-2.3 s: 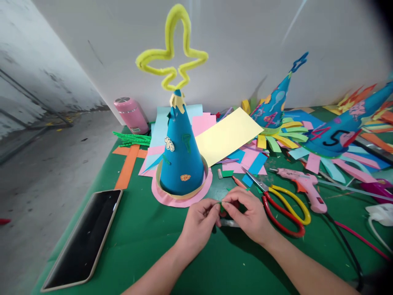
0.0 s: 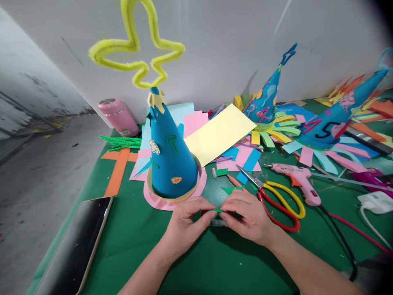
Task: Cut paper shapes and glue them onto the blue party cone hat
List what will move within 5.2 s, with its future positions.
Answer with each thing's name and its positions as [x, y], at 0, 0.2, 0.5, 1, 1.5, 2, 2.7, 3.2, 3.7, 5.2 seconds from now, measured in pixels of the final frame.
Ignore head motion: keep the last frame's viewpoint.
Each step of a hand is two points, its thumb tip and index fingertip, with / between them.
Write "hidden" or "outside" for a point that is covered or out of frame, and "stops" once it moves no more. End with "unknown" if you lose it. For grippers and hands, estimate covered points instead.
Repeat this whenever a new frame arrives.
left hand: [216, 214]/[219, 216] [215, 215]/[217, 220] [215, 212]/[215, 220] [212, 203]/[213, 213] [211, 204]/[210, 214] [214, 209]/[212, 222] [218, 209]/[214, 220] [218, 208]/[215, 222] [221, 211]/[216, 223] [218, 208]/[215, 220]
right hand: [222, 214]/[219, 216] [222, 216]/[222, 219] [220, 212]/[221, 217] [218, 201]/[220, 211] [219, 201]/[218, 212] [217, 206]/[223, 215] [225, 217]/[218, 218] [219, 206]/[224, 216] [221, 209]/[229, 218] [220, 203]/[228, 213]

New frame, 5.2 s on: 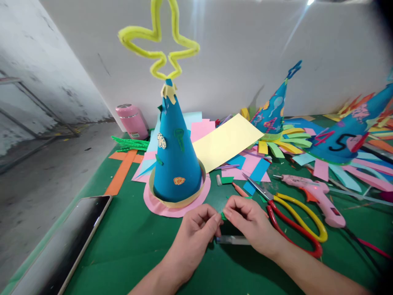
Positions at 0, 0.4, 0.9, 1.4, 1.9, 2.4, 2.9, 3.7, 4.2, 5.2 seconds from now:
small green paper piece: [222, 216] [221, 215] [223, 217] [224, 217] [224, 215] [225, 215] [223, 214] [216, 207] [220, 211] [238, 207]
scissors with red and yellow handles: [282, 208] [282, 208] [282, 208] [282, 208] [282, 208] [282, 208] [282, 208] [282, 208] [283, 208] [267, 201]
left hand: [223, 215]/[219, 229] [220, 213]/[217, 227] [224, 216]/[218, 234] [225, 218]/[220, 235] [225, 216]/[220, 228] [226, 217]/[223, 226] [223, 212]/[219, 222] [214, 208]/[210, 217] [215, 214]/[214, 222] [235, 210]/[235, 222]
right hand: [225, 209]/[234, 222] [223, 210]/[228, 221] [228, 215]/[235, 229] [226, 211]/[233, 223] [225, 209]/[236, 223] [225, 210]/[235, 222] [225, 207]/[233, 220] [300, 219]/[297, 208] [297, 211]/[299, 216] [238, 208]/[253, 192]

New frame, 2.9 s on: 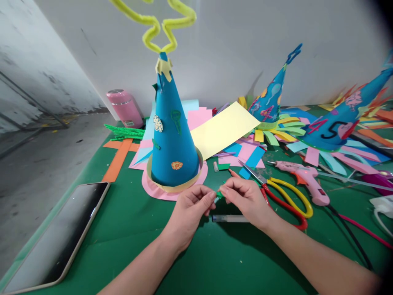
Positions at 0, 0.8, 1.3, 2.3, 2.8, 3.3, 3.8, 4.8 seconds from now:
small green paper piece: [219, 195] [212, 189] [216, 193] [233, 186] [228, 183] [226, 188] [217, 173] [228, 151]
scissors with red and yellow handles: [275, 192] [275, 192] [274, 190] [261, 177] [256, 174] [256, 172] [264, 190] hidden
left hand: [218, 193]/[215, 203] [210, 190]/[207, 198] [211, 195]/[210, 202] [230, 189]/[230, 200] [231, 187]/[226, 199] [227, 185]/[225, 191] [216, 171]/[213, 179] [230, 152]/[229, 159]
right hand: [221, 189]/[228, 201] [289, 199]/[287, 190] [287, 193]/[288, 197] [232, 186]/[248, 173] [228, 182]/[244, 175] [228, 179]/[242, 173] [245, 201]/[253, 190] unknown

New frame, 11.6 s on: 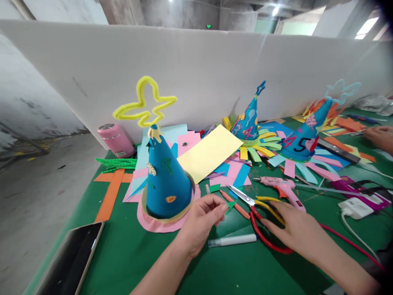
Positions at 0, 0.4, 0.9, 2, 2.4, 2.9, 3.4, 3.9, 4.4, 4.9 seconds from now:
small green paper piece: [230, 207] [216, 215] stops
left hand: [229, 205]/[226, 212] [214, 212]/[213, 218] [214, 215]/[214, 219] [212, 217]/[216, 222] [211, 219]/[216, 223] [211, 213]/[211, 220] [214, 216]/[213, 224] [216, 219]/[217, 223] [214, 214]/[213, 223] [215, 214]/[213, 218]
right hand: [266, 217]/[267, 204] [224, 218]/[219, 211] [218, 216]/[215, 218] [221, 218]/[215, 218] [221, 219]/[213, 217] [218, 213]/[216, 219] [218, 214]/[220, 222] [219, 214]/[222, 222] [219, 213]/[223, 223] [222, 208]/[221, 219]

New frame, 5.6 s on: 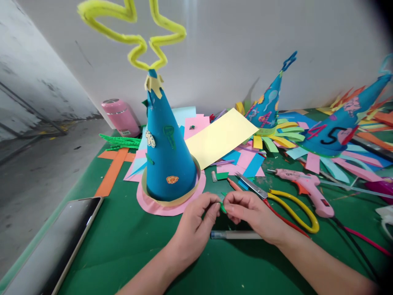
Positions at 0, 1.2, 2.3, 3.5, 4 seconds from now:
left hand: [220, 204]/[223, 214] [216, 206]/[220, 216] [217, 208]/[226, 204] [217, 215]/[229, 207] [220, 210]/[226, 210]

